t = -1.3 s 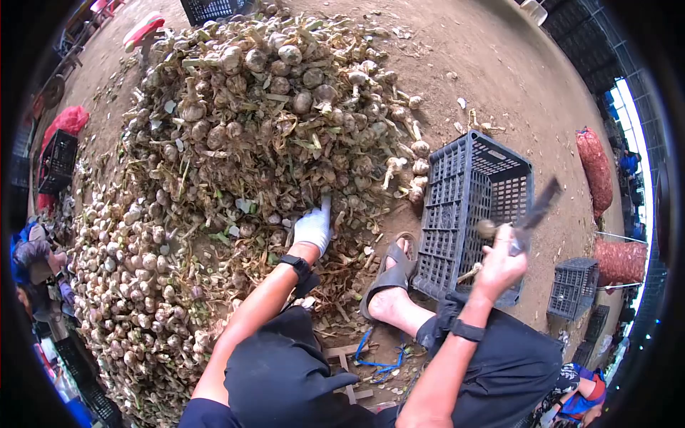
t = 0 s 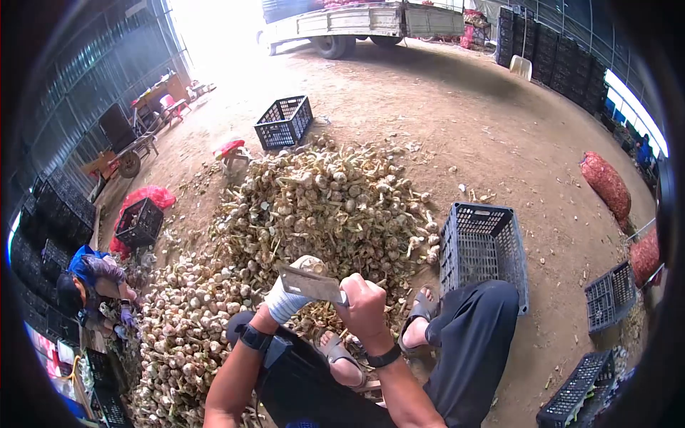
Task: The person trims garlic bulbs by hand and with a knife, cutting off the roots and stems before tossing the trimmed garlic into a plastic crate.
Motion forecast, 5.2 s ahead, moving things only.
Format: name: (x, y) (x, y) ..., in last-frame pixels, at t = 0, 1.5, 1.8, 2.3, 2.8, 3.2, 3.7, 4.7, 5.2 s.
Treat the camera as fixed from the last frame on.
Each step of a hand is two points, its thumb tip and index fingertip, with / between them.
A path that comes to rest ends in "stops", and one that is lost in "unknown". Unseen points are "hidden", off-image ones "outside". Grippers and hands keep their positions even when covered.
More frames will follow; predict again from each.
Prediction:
steel cleaver knife: (316, 286) (378, 254) (363, 262) (349, 298) (391, 293) (362, 279) (362, 274) (312, 295) (317, 305)
garlic bulb with long pale stem: (311, 266) (316, 287) (309, 279) (313, 293) (171, 280) hidden hidden hidden hidden
garlic bulb with thin stem: hidden hidden hidden hidden hidden hidden (355, 287) (307, 279) (311, 288)
left hand: (324, 290)/(319, 267) (328, 289)/(327, 279) (321, 279)/(319, 278) (319, 281)/(322, 284) (157, 287)/(169, 266) (217, 325)/(226, 320) (275, 299)/(280, 298) (323, 298)/(312, 270) (321, 305)/(314, 282)
right hand: (329, 292)/(344, 288) (352, 278)/(357, 287) (349, 282)/(354, 286) (342, 302)/(350, 305) (380, 306)/(382, 312) (368, 289)/(372, 290) (356, 288)/(361, 292) (330, 299)/(340, 295) (328, 301)/(337, 300)

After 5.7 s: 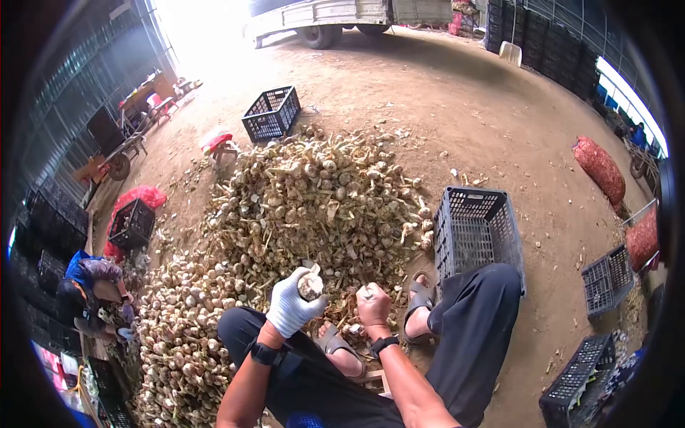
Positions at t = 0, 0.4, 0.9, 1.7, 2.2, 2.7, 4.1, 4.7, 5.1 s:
steel cleaver knife: (364, 285) (348, 261) (349, 259) (358, 293) (369, 291) (380, 299) (308, 292) (373, 279) (356, 257)
garlic bulb with thin stem: (310, 286) (300, 264) (297, 283) (189, 280) hidden hidden hidden hidden hidden
large garlic bulb with thick stem: hidden hidden hidden hidden hidden (322, 244) (308, 273) (316, 283) (325, 270)
left hand: (325, 296)/(314, 275) (308, 263)/(312, 253) (311, 283)/(308, 276) (175, 288)/(183, 273) (250, 280)/(256, 275) (328, 248)/(315, 239) (321, 294)/(312, 271) (331, 296)/(324, 278) (338, 284)/(334, 258)
right hand: (357, 288)/(361, 291) (330, 281)/(326, 290) (333, 278)/(335, 284) (358, 304)/(360, 308) (362, 305)/(364, 310) (370, 308)/(369, 317) (325, 295)/(331, 287) (362, 286)/(365, 286) (338, 278)/(334, 284)

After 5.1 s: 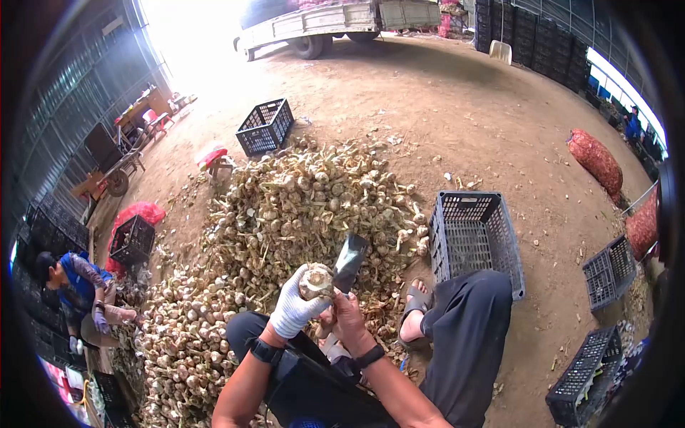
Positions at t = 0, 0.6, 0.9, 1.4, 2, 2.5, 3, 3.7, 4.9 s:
steel cleaver knife: (348, 267) (353, 256) (350, 256) (349, 264) (340, 276) (357, 301) (371, 295) (390, 285) (399, 283)
large garlic bulb with thick stem: (316, 281) (320, 291) (314, 285) (296, 272) (307, 296) (270, 288) hidden hidden hidden
left hand: (329, 295)/(324, 270) (333, 306)/(322, 273) (326, 296)/(314, 262) (305, 283)/(300, 253) (314, 287)/(316, 289) (258, 277)/(268, 277) (200, 301)/(205, 295) (332, 269)/(321, 251) (348, 282)/(350, 269)
right hand: (331, 288)/(328, 295) (326, 281)/(336, 285) (327, 285)/(336, 291) (333, 283)/(327, 286) (332, 290)/(343, 298) (356, 312)/(358, 315) (362, 309)/(363, 322) (376, 293)/(373, 301) (386, 291)/(384, 298)

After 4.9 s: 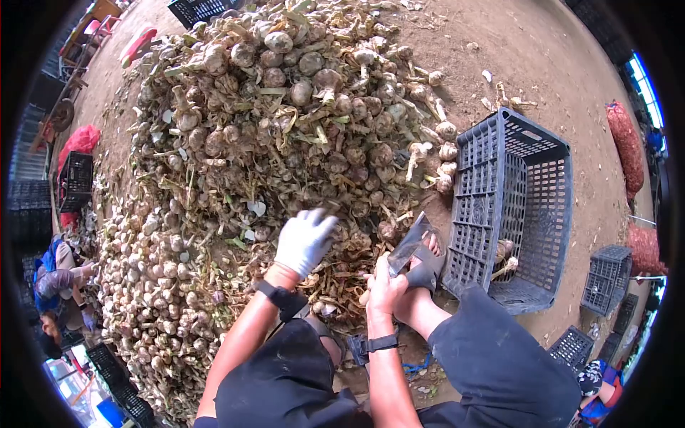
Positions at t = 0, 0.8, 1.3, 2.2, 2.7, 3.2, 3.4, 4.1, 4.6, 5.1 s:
steel cleaver knife: (407, 247) (384, 244) outside (287, 310) (324, 334) (306, 381) (279, 382) (282, 362) (337, 295) (341, 220)
round garlic bulb with yellowish stem: hidden (317, 277) outside (240, 400) outside (211, 399) (219, 399) (224, 403) (83, 358) hidden
left hand: (323, 236)/(327, 213) (298, 293)/(297, 260) outside/(207, 408) (272, 420)/(264, 396) outside/(253, 419) (235, 404)/(227, 393) (238, 405)/(241, 391) (219, 398)/(238, 384) (80, 371)/(81, 358) (86, 401)/(79, 359)
right hand: (383, 257)/(380, 270) (343, 270)/(333, 267) outside/(304, 426) (317, 331)/(325, 325) (290, 366)/(282, 359) (279, 398)/(293, 391) (275, 389)/(293, 388) (270, 384)/(284, 381) (328, 303)/(333, 302) (339, 244)/(362, 242)

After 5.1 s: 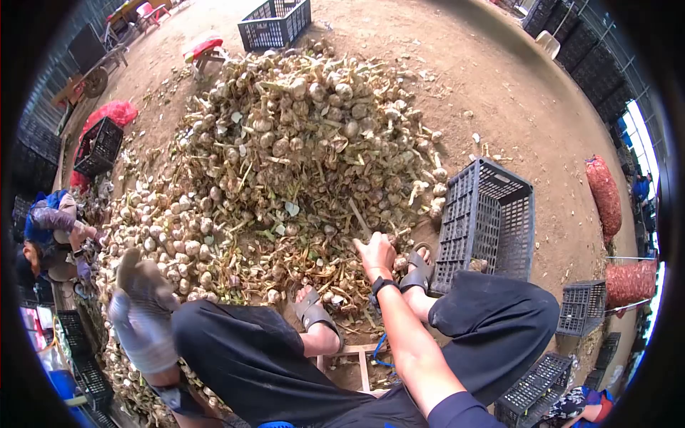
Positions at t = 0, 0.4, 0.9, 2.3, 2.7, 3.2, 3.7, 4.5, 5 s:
steel cleaver knife: (362, 223) (397, 223) (408, 235) (557, 249) (406, 224) (393, 228) (367, 230) (300, 306) (303, 302)
small garlic bulb with roots: hidden (368, 237) (311, 226) (515, 238) (481, 232) stops
round tan garlic bulb: hidden hidden hidden hidden hidden (387, 236) (330, 260) (291, 279) (289, 280)
left hand: (111, 289)/(127, 249) (243, 303)/(252, 272) (295, 266)/(312, 254) (397, 283)/(397, 240) (332, 309)/(333, 268) (289, 309)/(286, 268) (319, 303)/(306, 258) (313, 308)/(300, 270) (315, 305)/(300, 278)
right hand: (358, 240)/(374, 242) (379, 238)/(383, 244) (360, 264)/(363, 270) (530, 253)/(534, 259) (395, 242)/(404, 247) (384, 234)/(394, 240) (349, 253)/(336, 252) (321, 313)/(331, 299) (313, 304)/(327, 286)

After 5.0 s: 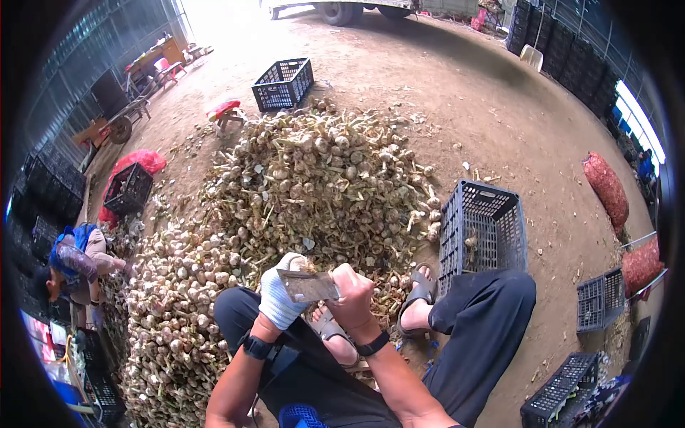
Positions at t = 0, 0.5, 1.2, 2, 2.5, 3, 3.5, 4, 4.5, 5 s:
steel cleaver knife: (311, 287) (347, 250) (356, 272) (378, 238) (340, 277) (363, 269) (403, 270) (392, 255) (354, 241) (307, 287)
round tan garlic bulb: (301, 266) (314, 269) (313, 275) (318, 278) (308, 276) (175, 252) hidden hidden hidden hidden
garlic bulb with short stem: hidden hidden hidden hidden hidden hidden hidden (376, 257) (328, 276) (300, 267)
left hand: (320, 286)/(308, 265) (331, 278)/(319, 258) (328, 281)/(314, 262) (327, 281)/(328, 264) (318, 268)/(317, 266) (152, 265)/(172, 236) (203, 252)/(221, 234) (265, 257)/(270, 241) (334, 295)/(334, 260) (319, 289)/(307, 260)
right hand: (318, 287)/(329, 275) (336, 273)/(343, 272) (347, 273)/(351, 276) (349, 260)/(348, 265) (331, 280)/(340, 287) (360, 280)/(361, 286) (402, 281)/(407, 280) (378, 266)/(381, 271) (341, 263)/(337, 272) (325, 294)/(334, 285)

